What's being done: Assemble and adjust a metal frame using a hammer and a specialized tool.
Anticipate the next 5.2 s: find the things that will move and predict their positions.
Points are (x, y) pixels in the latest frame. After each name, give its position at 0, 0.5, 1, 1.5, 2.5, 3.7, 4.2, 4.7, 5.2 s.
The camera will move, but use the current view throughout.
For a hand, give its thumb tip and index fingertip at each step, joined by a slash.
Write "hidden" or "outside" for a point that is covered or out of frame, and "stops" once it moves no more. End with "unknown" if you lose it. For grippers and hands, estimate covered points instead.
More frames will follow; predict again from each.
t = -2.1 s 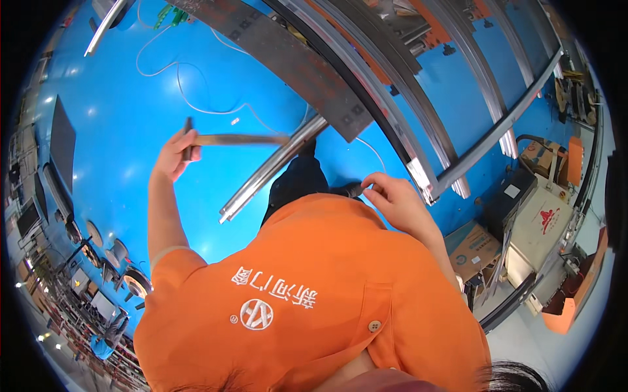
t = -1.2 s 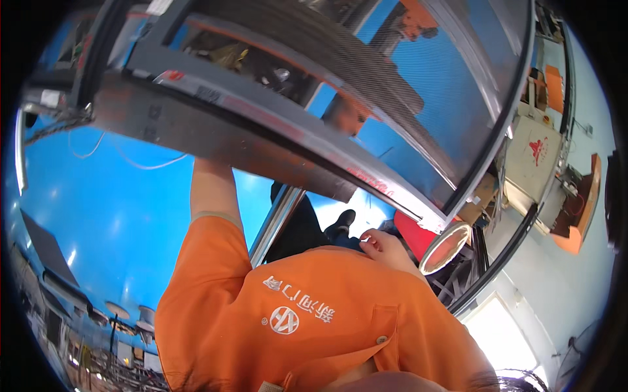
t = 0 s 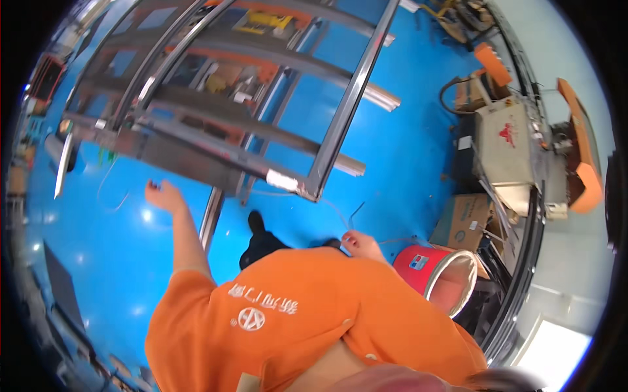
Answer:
left hand: (163, 186)/(152, 183) (321, 144)/(313, 117) (350, 80)/(339, 60) (358, 86)/(346, 67) (325, 126)/(306, 114) (382, 28)/(378, 14) (374, 25)/(369, 19) (375, 25)/(369, 20) (385, 34)/(380, 22)
right hand: (343, 245)/(344, 243) (394, 247)/(394, 244) (431, 198)/(429, 198) (438, 141)/(436, 141) (432, 85)/(429, 86) (441, 54)/(439, 55) (423, 31)/(421, 32) (386, 14)/(381, 8) (392, 25)/(383, 16)

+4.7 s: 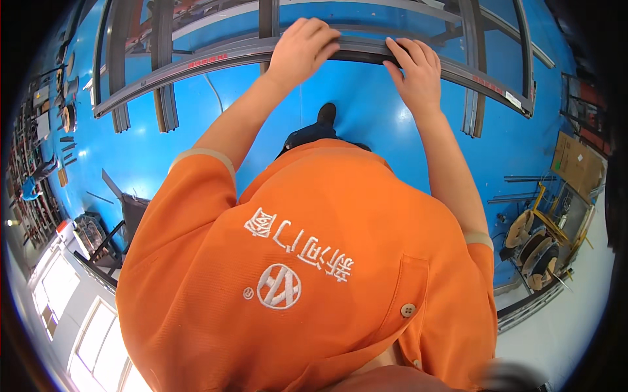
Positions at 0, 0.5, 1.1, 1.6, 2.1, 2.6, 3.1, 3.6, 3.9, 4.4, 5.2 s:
left hand: (330, 46)/(335, 33) (312, 67)/(323, 46) (300, 64)/(311, 47) (335, 62)/(350, 44) (336, 60)/(351, 42) (323, 62)/(338, 42) (325, 63)/(340, 44) (339, 71)/(356, 44) (377, 75)/(389, 47) (433, 80)/(446, 59) (443, 86)/(459, 68)
right hand: (390, 58)/(390, 42) (358, 73)/(353, 46) (382, 77)/(367, 50) (403, 83)/(394, 52) (402, 79)/(393, 52) (399, 80)/(389, 48) (380, 75)/(367, 46) (416, 88)/(406, 54) (451, 95)/(450, 64) (490, 103)/(492, 81) (491, 114)/(495, 88)

